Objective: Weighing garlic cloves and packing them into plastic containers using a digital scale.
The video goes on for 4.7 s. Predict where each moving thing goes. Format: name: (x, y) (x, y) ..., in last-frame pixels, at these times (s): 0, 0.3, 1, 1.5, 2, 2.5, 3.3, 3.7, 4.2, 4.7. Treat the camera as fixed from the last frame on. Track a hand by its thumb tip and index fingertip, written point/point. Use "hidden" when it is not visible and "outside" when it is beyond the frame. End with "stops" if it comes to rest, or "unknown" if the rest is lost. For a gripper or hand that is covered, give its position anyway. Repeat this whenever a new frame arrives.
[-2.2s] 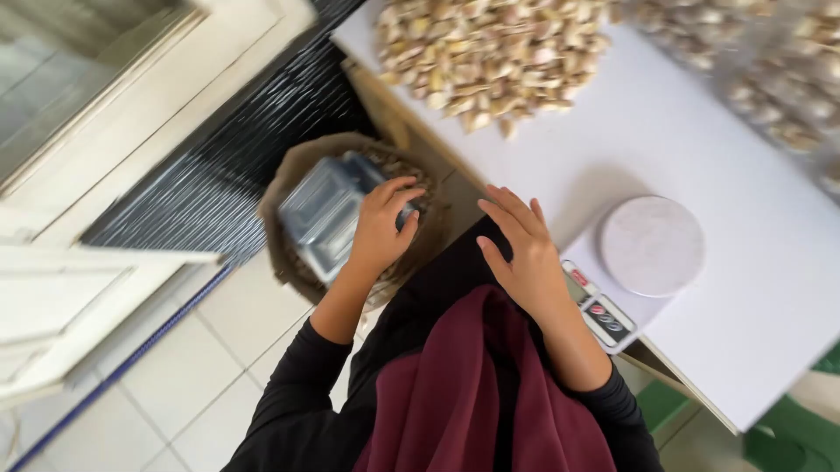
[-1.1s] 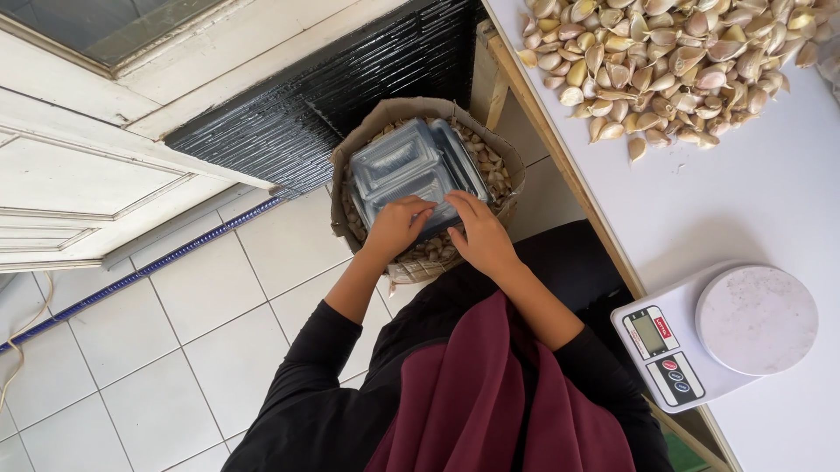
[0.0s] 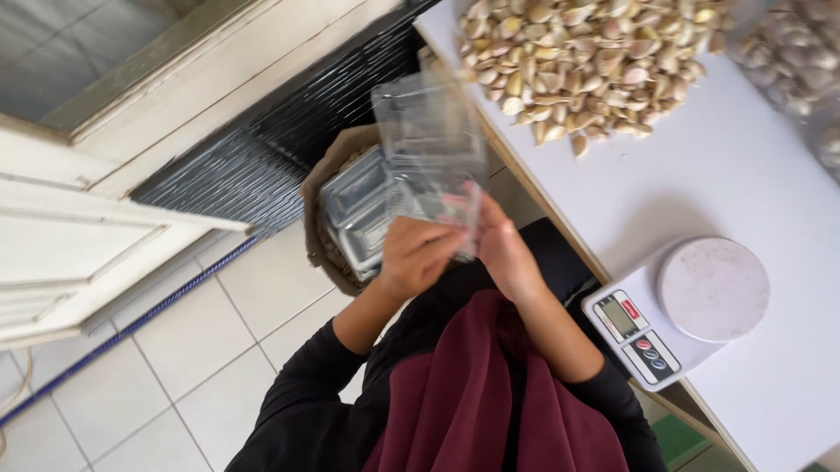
clear plastic clamshell container: (429, 164) (640, 224) (818, 277) (803, 277) (827, 274) (829, 273) (808, 274) (814, 240) stops
left hand: (455, 247)/(468, 238) (588, 315)/(609, 303) (708, 244)/(734, 207) (719, 235)/(737, 203) (715, 245)/(730, 206) (704, 243)/(709, 223) (694, 248)/(705, 232) (695, 247)/(705, 225) (691, 245)/(701, 227) (689, 249)/(699, 229)
right hand: (511, 223)/(467, 186) (622, 269)/(667, 220) (793, 319)/(795, 306) (790, 327)/(796, 311) (779, 342)/(827, 329) (765, 342)/(813, 328) (698, 167)/(731, 103) (592, 87)/(596, 15) (594, 91)/(602, 51) (620, 86)/(624, 50)

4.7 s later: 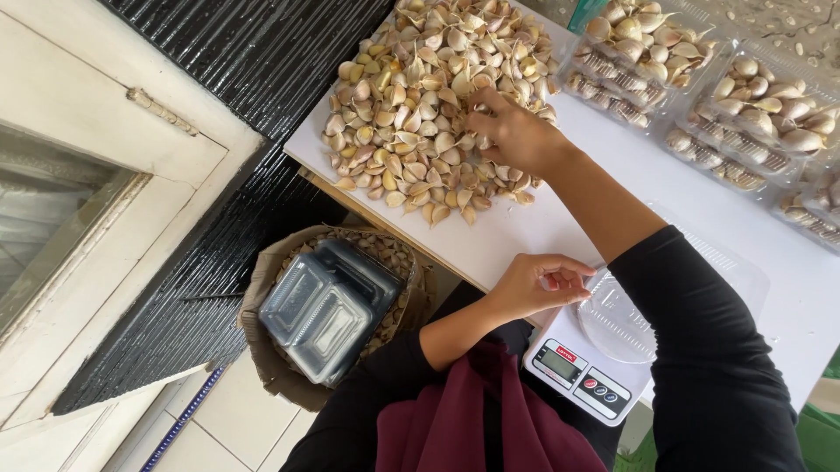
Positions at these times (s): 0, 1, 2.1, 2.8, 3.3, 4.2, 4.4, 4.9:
clear plastic clamshell container: (663, 288) (682, 306) (681, 291) (682, 295) (684, 290) stops
handful of garlic cloves: (483, 123) (692, 285) (678, 309) (679, 322) (661, 313) (706, 321) (698, 325) (698, 328)
left hand: (587, 298)/(591, 275) (590, 301)/(598, 275) (596, 306)/(602, 281) (597, 303)/(603, 274) (599, 304)/(609, 278) stops
right hand: (484, 155)/(473, 129) (683, 285)/(672, 260) (654, 308)/(665, 299) (654, 327)/(658, 315) (636, 317)/(645, 306) (682, 324)/(682, 307) (674, 328)/(674, 310) (675, 327)/(671, 303)

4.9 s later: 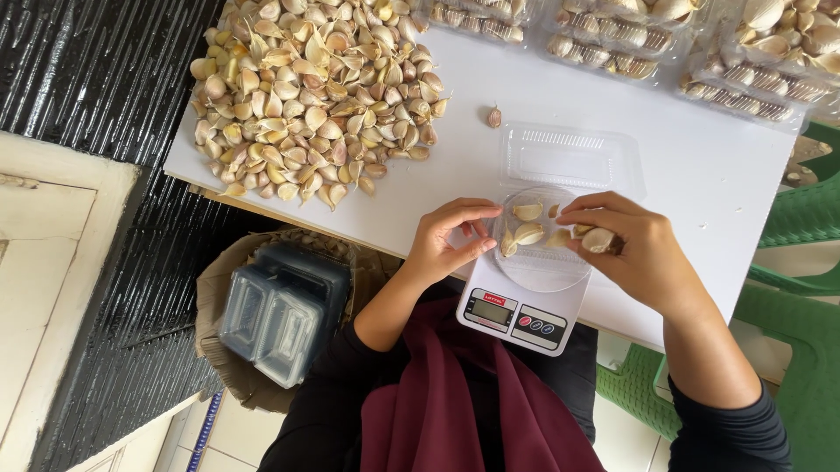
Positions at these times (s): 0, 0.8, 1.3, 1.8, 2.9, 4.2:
handful of garlic cloves: (589, 239) (578, 240) (651, 217) (593, 235) (632, 226) (574, 249)
right hand: (568, 243)/(559, 220) (554, 245)/(545, 234) (618, 220)/(614, 212) (567, 240)/(559, 233) (657, 189)/(607, 200) (550, 256)/(555, 231)

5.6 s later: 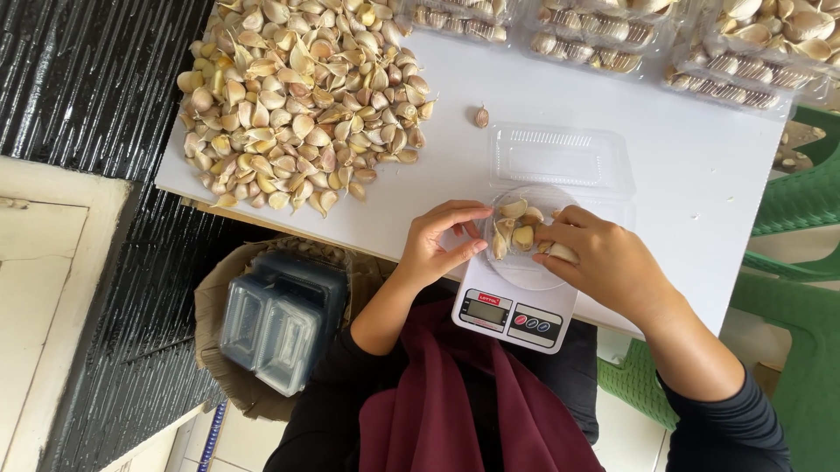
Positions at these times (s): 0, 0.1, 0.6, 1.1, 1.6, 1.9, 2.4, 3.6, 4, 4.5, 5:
handful of garlic cloves: (559, 248) (563, 246) (555, 243) (572, 243) (596, 231) (574, 235) (574, 235) (572, 254) (569, 258) (564, 257) (590, 239)
right hand: (540, 255)/(539, 240) (543, 252)/(541, 237) (536, 249)/(532, 233) (562, 249)/(558, 234) (587, 230)/(588, 219) (567, 229)/(568, 223) (560, 233)/(556, 224) (547, 255)/(545, 248) (554, 257)/(549, 253) (539, 262)/(532, 258) (560, 250)/(550, 237)

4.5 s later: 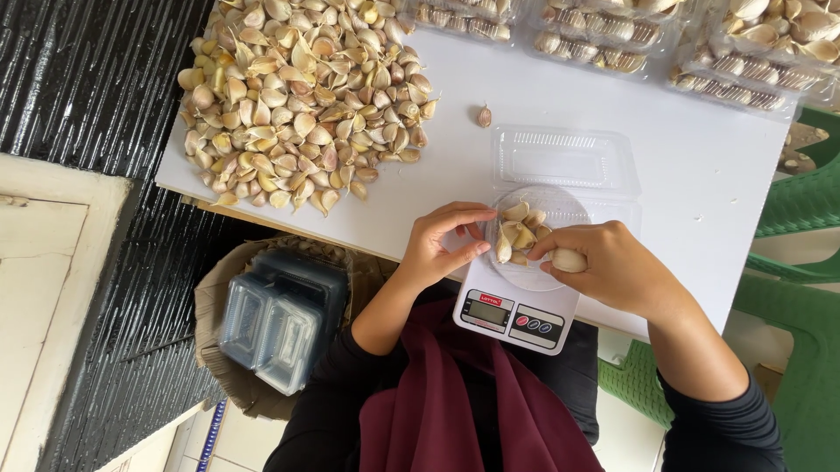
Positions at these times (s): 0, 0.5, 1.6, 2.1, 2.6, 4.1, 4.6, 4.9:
handful of garlic cloves: (567, 258) (593, 241) (567, 251) (582, 244) (578, 245) (588, 247) (590, 247) (604, 222)
right hand: (542, 264)/(535, 260) (563, 251)/(552, 239) (546, 255)/(547, 251) (557, 251)/(556, 246) (561, 260)/(552, 243) (557, 262)/(562, 251) (564, 254)/(559, 244) (582, 228)/(576, 220)

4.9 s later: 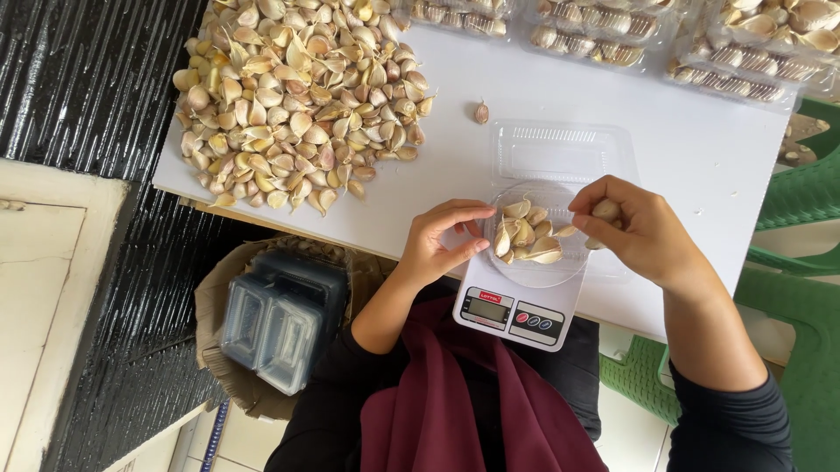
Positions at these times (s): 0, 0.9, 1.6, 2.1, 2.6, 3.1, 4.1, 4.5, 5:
handful of garlic cloves: (604, 218) (570, 208) (590, 232) (599, 245) (582, 237) (598, 214) (611, 232) (600, 229) (592, 227)
right hand: (581, 223)/(575, 216) (538, 210)/(539, 207) (560, 238)/(557, 233) (575, 258)/(564, 248) (554, 245)/(557, 241) (570, 212)/(568, 212) (583, 229)/(586, 216) (584, 222)/(588, 219) (567, 214)/(563, 207)

